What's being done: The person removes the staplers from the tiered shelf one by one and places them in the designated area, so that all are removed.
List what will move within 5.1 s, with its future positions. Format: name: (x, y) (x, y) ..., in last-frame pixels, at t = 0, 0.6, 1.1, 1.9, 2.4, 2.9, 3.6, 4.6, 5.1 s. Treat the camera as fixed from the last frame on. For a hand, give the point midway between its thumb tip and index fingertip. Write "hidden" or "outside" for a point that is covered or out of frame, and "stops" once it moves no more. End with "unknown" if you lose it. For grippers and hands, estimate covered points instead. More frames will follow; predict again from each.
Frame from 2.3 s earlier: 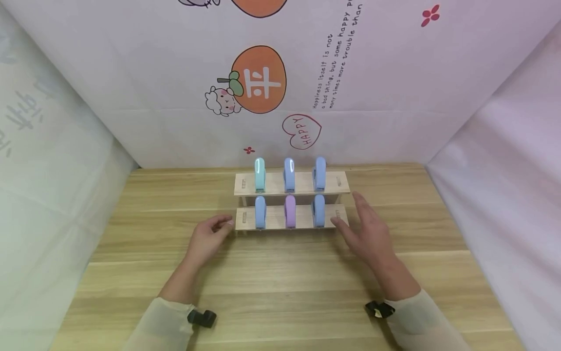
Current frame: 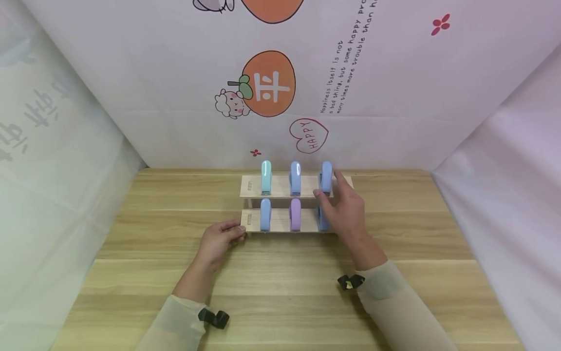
light blue stapler: (326, 176) (326, 176) (328, 177) (329, 177) (335, 177) (344, 178) (352, 179) (364, 182) (370, 185)
right hand: (331, 180) (330, 177) (333, 176) (336, 176) (343, 176) (352, 177) (360, 178) (372, 180) (378, 184)

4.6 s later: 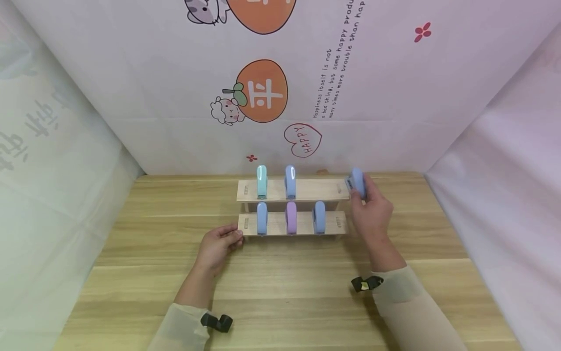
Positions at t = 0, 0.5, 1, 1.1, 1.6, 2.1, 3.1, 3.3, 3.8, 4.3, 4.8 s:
light blue stapler: (357, 183) (363, 186) (367, 191) (368, 191) (369, 194) (368, 198) (366, 206) (367, 208) stops
right hand: (364, 182) (370, 185) (374, 190) (375, 190) (376, 194) (376, 198) (375, 205) (375, 206) (375, 207) stops

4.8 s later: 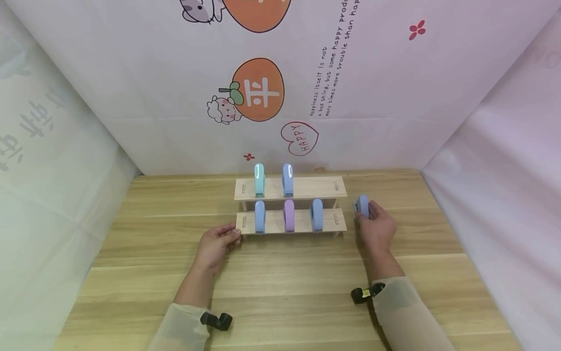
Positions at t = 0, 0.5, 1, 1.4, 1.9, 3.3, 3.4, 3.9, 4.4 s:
right hand: (370, 208) (371, 208) (374, 204) (377, 199) (372, 194) (354, 186) (353, 186) (346, 184) (339, 184)

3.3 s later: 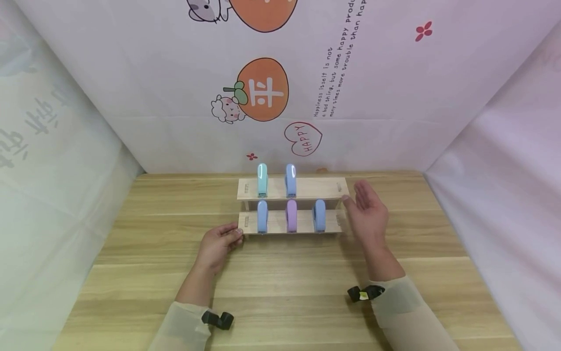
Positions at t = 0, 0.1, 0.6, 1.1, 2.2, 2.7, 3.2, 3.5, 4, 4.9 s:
right hand: (358, 187) (356, 187) (349, 185) (343, 185) (323, 182) (316, 178) (311, 178) (308, 177) (302, 177) (296, 176)

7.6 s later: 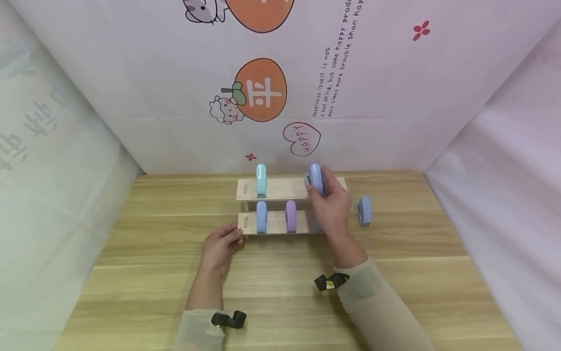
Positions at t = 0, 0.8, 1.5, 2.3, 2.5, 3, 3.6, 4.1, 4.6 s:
light blue stapler: (316, 178) (328, 182) (342, 183) (356, 187) (358, 187) (369, 191) (378, 194) (383, 197) (386, 199)
right hand: (322, 176) (335, 179) (348, 179) (361, 184) (365, 185) (377, 188) (384, 192) (390, 195) (393, 197)

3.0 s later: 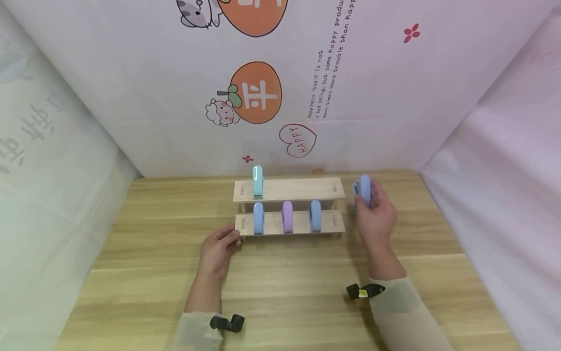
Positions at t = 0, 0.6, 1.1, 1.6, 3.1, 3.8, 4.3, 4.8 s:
light blue stapler: (364, 190) (373, 194) (378, 196) (381, 198) (380, 206) stops
right hand: (371, 188) (379, 191) (384, 195) (388, 197) (388, 203) stops

